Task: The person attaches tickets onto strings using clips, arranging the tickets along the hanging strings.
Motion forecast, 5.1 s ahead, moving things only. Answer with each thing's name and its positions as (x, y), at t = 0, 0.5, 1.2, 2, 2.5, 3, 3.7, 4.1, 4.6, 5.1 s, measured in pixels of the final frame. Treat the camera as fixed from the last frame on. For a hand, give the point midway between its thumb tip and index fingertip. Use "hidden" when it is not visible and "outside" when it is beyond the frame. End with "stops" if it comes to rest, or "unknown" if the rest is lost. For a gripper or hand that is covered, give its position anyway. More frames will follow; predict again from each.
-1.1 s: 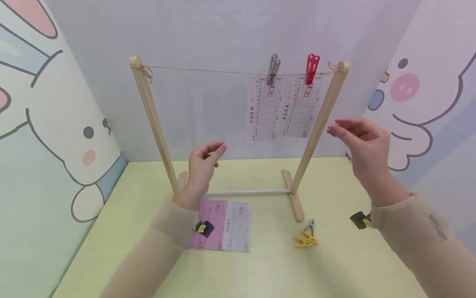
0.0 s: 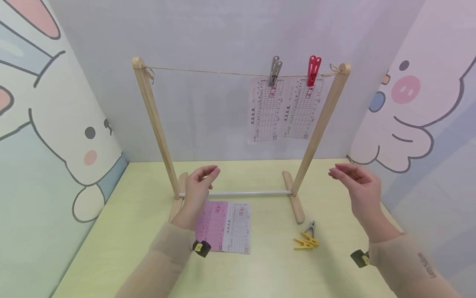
left hand: (217, 169) (214, 173) (216, 182) (223, 198) (228, 210) (230, 220) (229, 222) (228, 221) (229, 222) (230, 226)
right hand: (338, 169) (337, 174) (334, 189) (322, 207) (319, 217) (318, 228) (312, 239) (310, 241) (310, 238) (310, 235)

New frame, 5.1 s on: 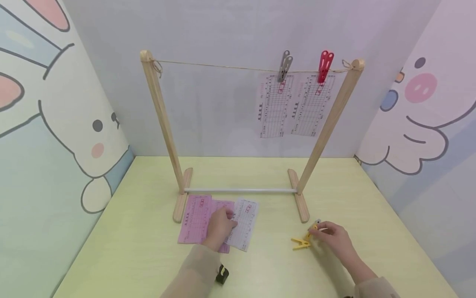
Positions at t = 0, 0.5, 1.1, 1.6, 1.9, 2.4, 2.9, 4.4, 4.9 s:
white ticket: (244, 224) (244, 224) (244, 222) (244, 215) (243, 208) (241, 195) (240, 180) (247, 147) hidden
yellow clip: (312, 231) (307, 226) (310, 213) (313, 204) (315, 197) (312, 183) (309, 164) (299, 114) hidden
left hand: (234, 222) (235, 223) (236, 221) (235, 211) (233, 205) (230, 192) (229, 178) (232, 145) unknown
right hand: (315, 234) (310, 228) (312, 214) (317, 205) (320, 193) (317, 182) (315, 164) (304, 112) unknown

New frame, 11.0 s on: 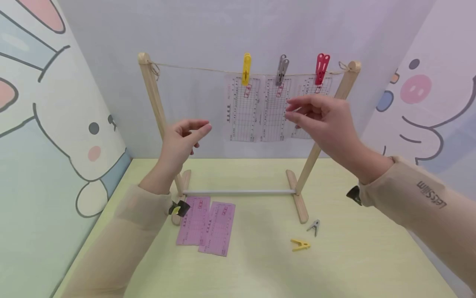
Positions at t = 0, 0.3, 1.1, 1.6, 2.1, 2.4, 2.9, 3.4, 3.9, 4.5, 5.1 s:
left hand: (209, 125) (210, 139) (208, 164) (209, 174) (209, 185) (210, 192) (213, 202) (212, 211) (215, 221) (219, 230) (222, 232)
right hand: (289, 109) (295, 132) (308, 171) (311, 190) (308, 205) (304, 213) (303, 224) (299, 233) (297, 238) (297, 246) (295, 247)

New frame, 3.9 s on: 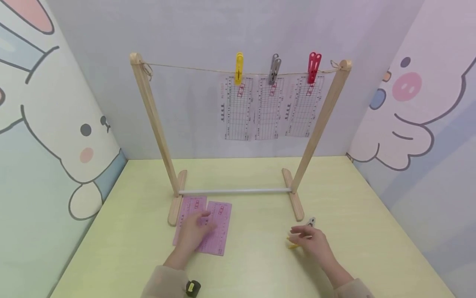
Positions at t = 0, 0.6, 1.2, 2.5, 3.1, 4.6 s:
pink ticket: (214, 228) (216, 228) (221, 233) (222, 232) (223, 231) (214, 187)
yellow clip: (294, 243) (296, 241) (296, 241) (292, 234) (288, 225) (278, 171)
left hand: (211, 221) (215, 230) (219, 232) (213, 231) (216, 232) (201, 189)
right hand: (293, 237) (293, 245) (291, 246) (290, 238) (288, 229) (286, 172)

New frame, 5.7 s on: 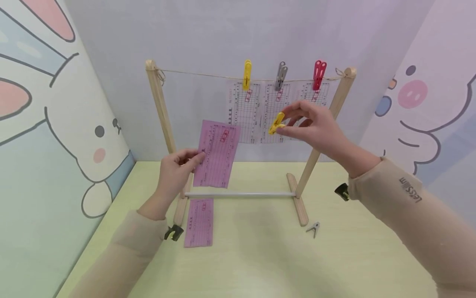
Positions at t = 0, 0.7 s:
pink ticket: (216, 154) (219, 135)
yellow clip: (277, 123) (257, 95)
left hand: (201, 155) (204, 136)
right hand: (281, 122) (260, 90)

